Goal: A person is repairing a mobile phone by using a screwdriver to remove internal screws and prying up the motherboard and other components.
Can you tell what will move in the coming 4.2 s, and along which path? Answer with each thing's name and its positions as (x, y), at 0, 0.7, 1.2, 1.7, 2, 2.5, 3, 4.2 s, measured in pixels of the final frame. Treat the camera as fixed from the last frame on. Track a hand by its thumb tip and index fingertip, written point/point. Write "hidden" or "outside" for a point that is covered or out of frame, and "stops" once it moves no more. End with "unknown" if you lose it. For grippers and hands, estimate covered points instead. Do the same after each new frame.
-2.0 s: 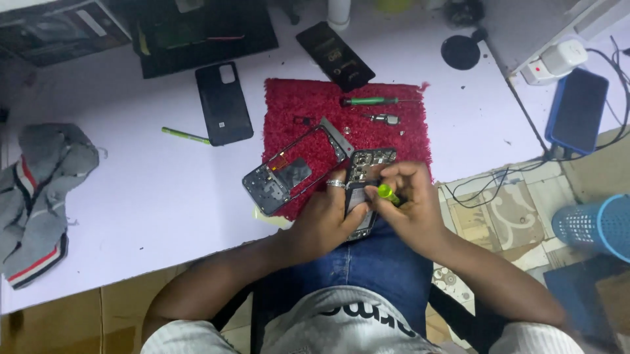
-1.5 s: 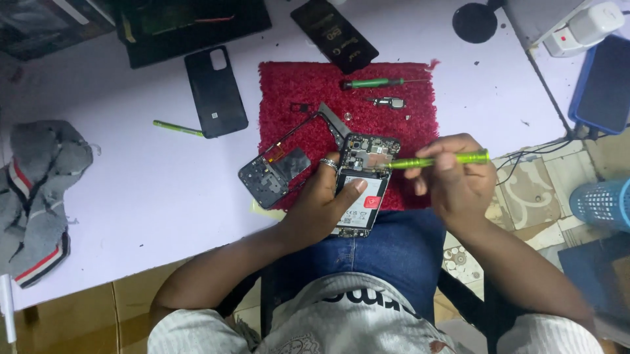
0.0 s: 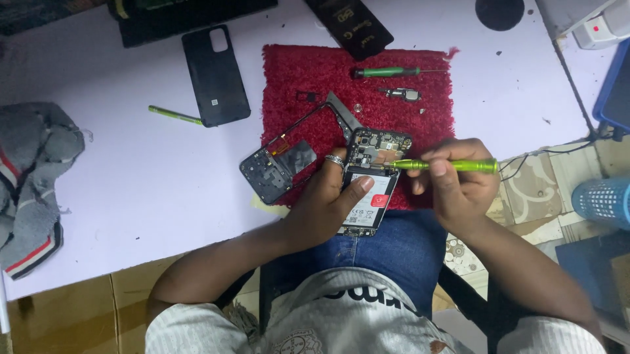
lime-green precision screwdriver: (440, 165) (432, 154) (430, 156) (465, 146) (482, 144) (482, 136) (480, 137) (464, 134)
left hand: (371, 177)/(349, 148) (380, 183)/(368, 153) (371, 179)/(367, 165) (362, 176)/(357, 157) stops
right hand: (438, 160)/(432, 158) (431, 144)/(421, 151) (431, 146)/(416, 152) (478, 131)/(454, 136) (490, 131)/(472, 140) (489, 122)/(476, 134) (482, 121)/(470, 135) (467, 116)/(447, 127)

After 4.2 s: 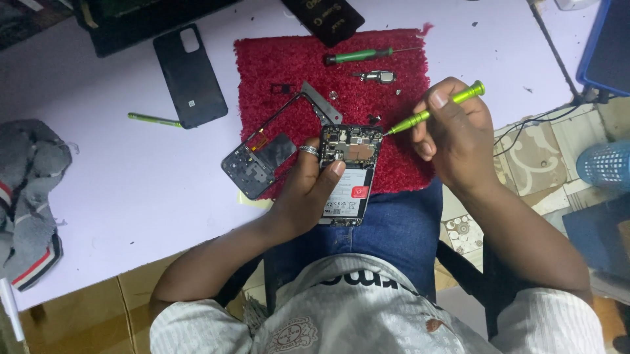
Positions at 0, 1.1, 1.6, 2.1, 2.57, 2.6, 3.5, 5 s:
lime-green precision screwdriver: (433, 111) (399, 171) (413, 142) (381, 184) (376, 185) (377, 185) (379, 175) (407, 130)
left hand: (342, 164)/(337, 145) (338, 166)/(333, 138) (335, 164)/(335, 147) (335, 164)/(335, 150) (335, 164)/(337, 144) (334, 164)/(337, 144) (342, 161)/(327, 133) (344, 160)/(328, 132)
right hand: (433, 92)/(417, 106) (371, 167)/(368, 148) (409, 158)/(406, 147) (363, 178)/(369, 157) (374, 169)/(368, 163) (376, 166)/(369, 164) (368, 168)/(366, 160) (383, 145)/(384, 141)

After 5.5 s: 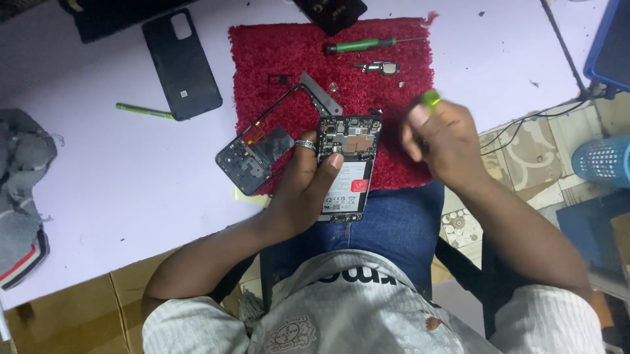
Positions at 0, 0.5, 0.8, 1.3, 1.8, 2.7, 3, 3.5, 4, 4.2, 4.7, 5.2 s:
lime-green precision screwdriver: (427, 106) (442, 97) (441, 98) (442, 98) (435, 98) (428, 94) (425, 96) (427, 97) (427, 96) (428, 96) (471, 93) (405, 106)
left hand: (340, 157)/(334, 132) (348, 154)/(334, 127) (346, 153)/(334, 126) (345, 153)/(335, 126) (345, 153)/(341, 136) (346, 155)/(335, 131) (346, 143)/(341, 128) (349, 159)/(338, 134) (350, 155)/(336, 129) (350, 159)/(341, 138) (348, 158)/(342, 143) (349, 162)/(341, 144)
right hand: (414, 107)/(402, 138) (482, 79)/(438, 86) (475, 76)/(433, 86) (474, 78)/(431, 89) (461, 76)/(423, 90) (451, 70)/(416, 88) (447, 72)/(412, 90) (446, 74)/(410, 93) (448, 72)/(412, 92) (450, 71)/(414, 91) (514, 86)/(468, 87) (375, 145)/(384, 131)

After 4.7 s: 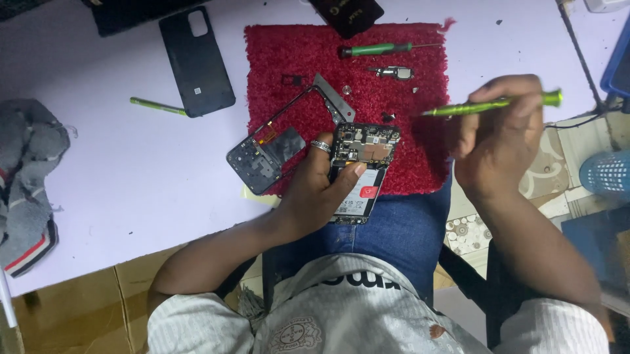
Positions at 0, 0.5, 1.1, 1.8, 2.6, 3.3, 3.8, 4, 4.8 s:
lime-green precision screwdriver: (487, 105) (419, 115) (490, 129) (471, 122) (466, 120) (437, 117) (436, 133) (523, 153) (433, 132)
left hand: (359, 164)/(353, 149) (360, 167)/(352, 149) (355, 162)/(347, 147) (356, 162)/(347, 145) (356, 167)/(352, 140) (360, 166)/(342, 116) (362, 173)/(356, 125) (358, 170)/(352, 126) (365, 167)/(338, 101)
right hand: (532, 101)/(484, 98) (387, 152)/(397, 139) (503, 139)/(480, 123) (489, 120)/(456, 119) (490, 116)/(456, 110) (456, 104)/(420, 109) (446, 122)/(420, 128) (508, 146)/(499, 148) (394, 147)/(398, 144)

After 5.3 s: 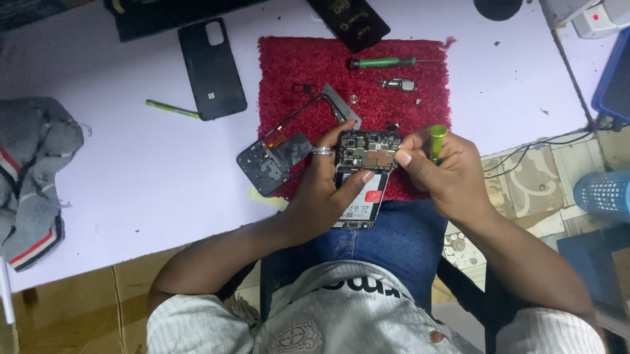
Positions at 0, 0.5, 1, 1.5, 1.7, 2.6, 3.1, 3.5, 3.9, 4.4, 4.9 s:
lime-green precision screwdriver: (436, 144) (431, 139) (423, 143) (353, 153) (333, 146) (332, 134) (337, 130) (337, 142) (336, 142) (336, 141) (336, 136)
phone motherboard: (368, 150) (368, 151) (362, 150) (343, 167) (340, 166) (348, 156) (348, 157) (345, 158) (346, 155) stops
left hand: (369, 178)/(355, 123) (367, 175)/(354, 122) (363, 172)/(347, 124) (365, 172)/(341, 119) (358, 170)/(342, 134) (363, 167)/(338, 136) (365, 164)/(337, 140) (365, 163)/(344, 144) (366, 165)/(346, 146) (367, 165)/(346, 132) (368, 167)/(347, 151)
right hand: (399, 155)/(402, 152) (398, 152)/(399, 153) (391, 154)/(393, 151) (359, 160)/(344, 144) (346, 152)/(341, 133) (346, 148)/(345, 131) (349, 145)/(346, 134) (358, 146)/(350, 135) (353, 152)/(355, 136) (355, 148)/(350, 134) (351, 153)/(347, 132)

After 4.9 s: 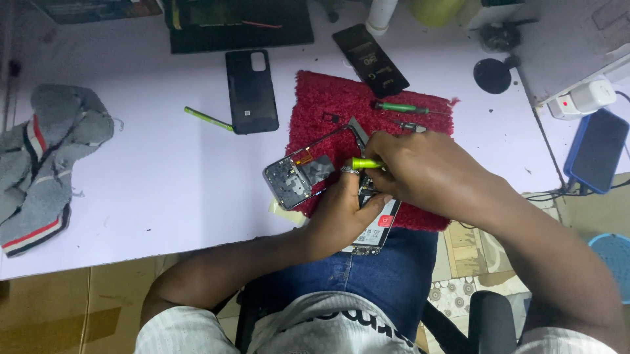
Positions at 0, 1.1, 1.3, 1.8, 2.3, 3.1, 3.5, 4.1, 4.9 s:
lime-green precision screwdriver: (366, 163) (425, 190) (430, 178) (444, 169) (476, 156) (489, 168) (489, 176) (516, 172) (406, 259)
opened phone body with battery: (374, 211) (382, 208) (381, 209) (387, 211) (381, 203) (392, 189) (396, 214) (390, 194) (435, 175)
phone motherboard: (368, 180) (390, 176) (389, 178) (399, 180) (420, 159) (423, 175) (423, 184) (445, 173) (404, 190)
left hand: (385, 196)/(366, 180) (388, 191)/(371, 163) (393, 194)/(372, 163) (400, 201)/(387, 164) (383, 191)/(371, 159) (386, 188)/(358, 131) (379, 190)/(400, 155) (396, 264)/(421, 211) (402, 207)/(408, 178)
right hand: (379, 179)/(376, 161) (410, 196)/(415, 168) (413, 186)/(418, 166) (422, 180)/(427, 171) (447, 163)/(449, 158) (455, 181)/(454, 174) (456, 190)/(453, 182) (478, 181)/(479, 175) (408, 226)/(405, 222)

